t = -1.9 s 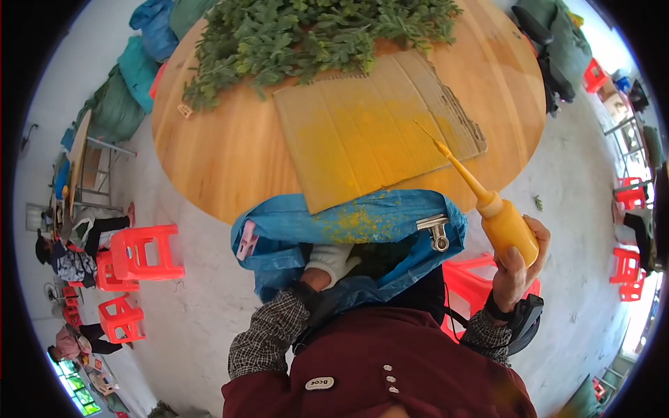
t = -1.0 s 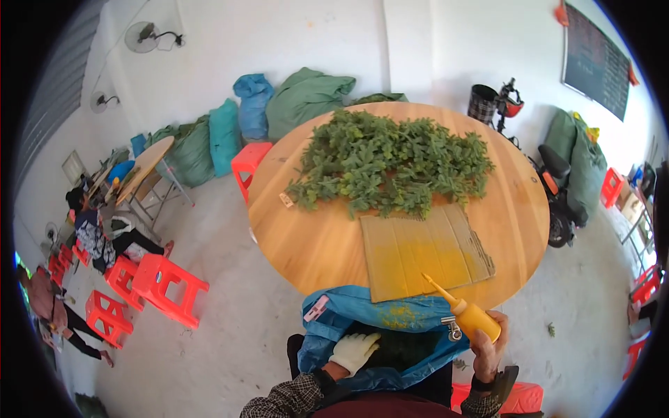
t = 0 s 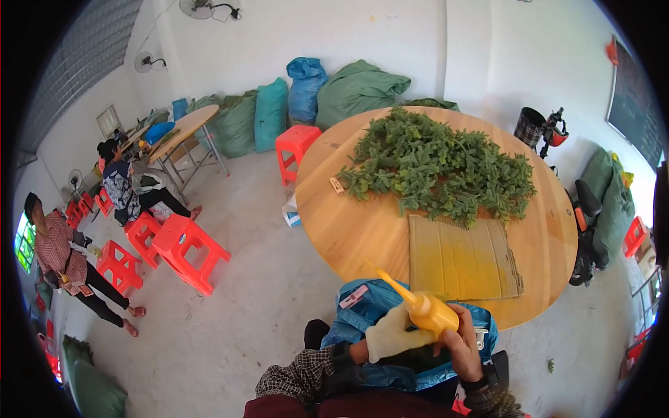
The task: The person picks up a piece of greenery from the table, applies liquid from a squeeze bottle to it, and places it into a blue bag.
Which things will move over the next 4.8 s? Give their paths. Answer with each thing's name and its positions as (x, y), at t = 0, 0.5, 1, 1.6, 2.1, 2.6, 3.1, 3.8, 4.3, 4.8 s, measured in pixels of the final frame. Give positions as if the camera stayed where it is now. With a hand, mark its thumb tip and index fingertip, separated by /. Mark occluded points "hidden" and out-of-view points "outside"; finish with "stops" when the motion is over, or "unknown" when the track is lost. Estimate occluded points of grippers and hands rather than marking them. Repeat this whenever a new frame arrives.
yellow squeeze bottle: (432, 313) (360, 239) (362, 245) (371, 235) (369, 237) (365, 237) stops
bunch of green sprigs: (460, 196) (460, 196) (425, 186) (444, 200) (457, 216) (463, 226) (461, 231) (456, 231) stops
left hand: (430, 337)/(434, 308) (368, 252)/(354, 235) (372, 255)/(358, 237) (379, 248)/(363, 228) (378, 249)/(363, 231) (376, 248)/(361, 230) (372, 248)/(358, 230) stops
right hand: (443, 334)/(449, 304) (447, 212)/(452, 175) (405, 177)/(413, 156) (436, 174)/(433, 162) (465, 197)/(468, 184) (481, 210)/(483, 195) (482, 233)/(485, 214) stops

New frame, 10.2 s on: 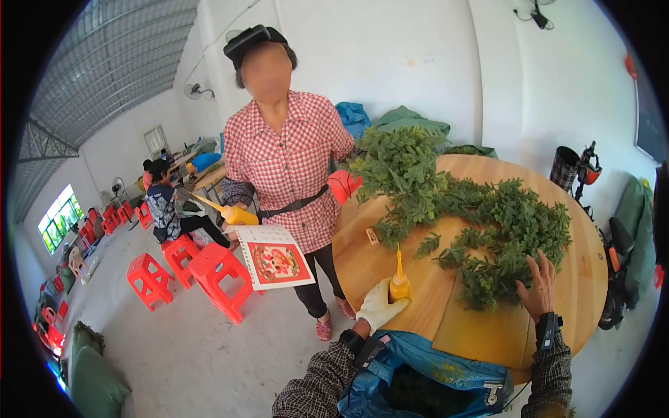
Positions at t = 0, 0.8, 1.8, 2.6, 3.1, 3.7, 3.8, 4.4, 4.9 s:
yellow squeeze bottle: (399, 288) hidden (401, 286) (383, 288) (395, 283) (402, 260) (402, 284) (404, 288) (404, 278)
right hand: (523, 285)/(530, 258) (521, 351)/(532, 331) (522, 348)/(530, 340) (328, 355)/(317, 296) (315, 364)/(288, 309) (330, 343)/(307, 305) (329, 318)/(316, 267) (347, 332)/(340, 292) (363, 337)/(361, 303)

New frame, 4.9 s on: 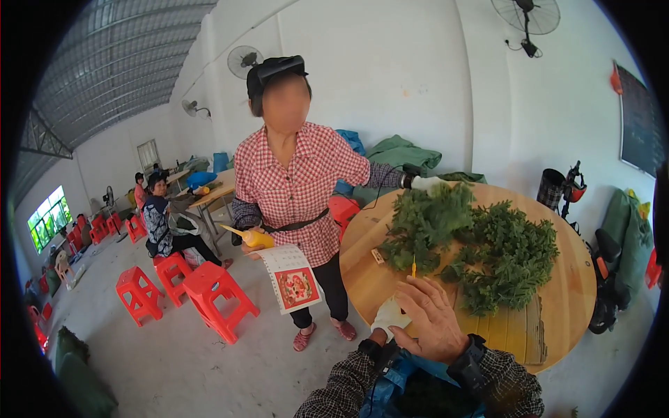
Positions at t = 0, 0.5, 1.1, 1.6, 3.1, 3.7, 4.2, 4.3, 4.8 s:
yellow squeeze bottle: (410, 291) (412, 298) (407, 299) (415, 297) (417, 315) (418, 313) (414, 311) (413, 311) (389, 303)
bunch of green sprigs: (491, 286) (491, 286) (491, 286) (491, 286) (491, 286) (491, 286) (505, 276) (501, 274) (507, 287)
small green sprig: hidden hidden (379, 291) (379, 291) (406, 275) (438, 271) stops
left hand: (394, 291)/(412, 276) (413, 310)/(402, 292) (411, 308)/(399, 294) (420, 308)/(408, 293) (421, 328)/(415, 306) (420, 323)/(413, 303) (417, 322)/(409, 304) (413, 322)/(407, 307) (382, 312)/(377, 294)
right hand: (390, 332)/(392, 300) (413, 309)/(417, 277) (408, 333)/(408, 303) (441, 322)/(443, 296) (419, 270)/(416, 265) (451, 269)/(448, 263) (462, 274)/(458, 263) (474, 280)/(470, 268) (490, 315)/(500, 293)

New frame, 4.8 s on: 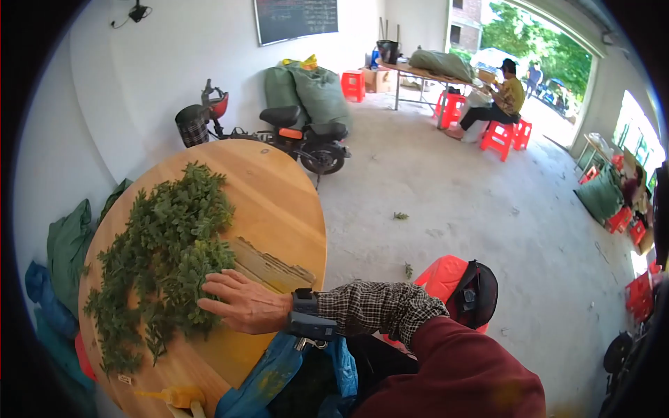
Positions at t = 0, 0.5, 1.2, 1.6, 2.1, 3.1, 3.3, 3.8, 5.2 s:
yellow squeeze bottle: (183, 396) (186, 396) (191, 396) (247, 387) (317, 298) (309, 319) (305, 324) (306, 323) (309, 334)
bunch of green sprigs: (201, 282) (194, 278) (181, 300) stops
flat green fir sprig: (240, 304) (240, 304) (240, 304) (240, 304) (240, 304) (221, 344) (226, 354) (222, 354) (230, 360)
left hand: (192, 409)/(170, 403) outside/(168, 410) (202, 400)/(177, 390) (266, 396)/(231, 375) (261, 329)/(236, 302) (236, 381)/(241, 376) (238, 385)/(247, 379) (220, 373)/(214, 362) (226, 367)/(215, 356)
right hand: (228, 319)/(203, 297) (211, 312)/(189, 283) (276, 355)/(245, 330) (280, 404)/(242, 371) (321, 328)/(308, 293) (325, 335)/(304, 305) (323, 335)/(298, 309) (323, 333)/(299, 306) (327, 340)/(300, 319)

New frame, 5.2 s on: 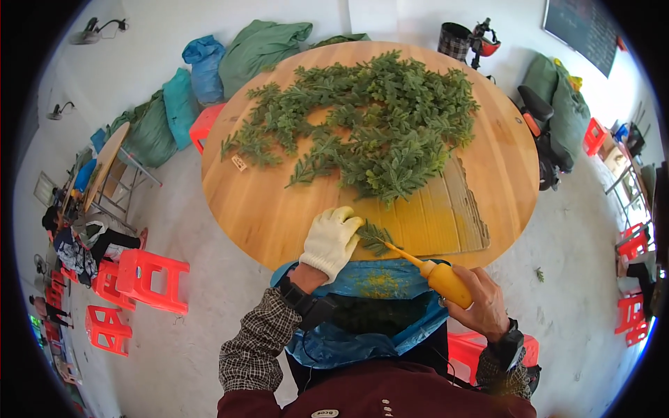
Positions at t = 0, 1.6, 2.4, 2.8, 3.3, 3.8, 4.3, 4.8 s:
yellow squeeze bottle: (448, 284) (434, 259) (427, 252) (433, 254) (445, 260) (455, 269) (460, 276) (474, 285)
left hand: (356, 236)/(357, 221) (367, 247)/(348, 221) stops
right hand: (451, 301)/(458, 268) (435, 277)/(450, 246) (427, 266)/(440, 238) (434, 268)/(447, 239) (446, 273)/(459, 246) (449, 281)/(468, 255) (461, 289)/(476, 265) (472, 299)/(489, 276)

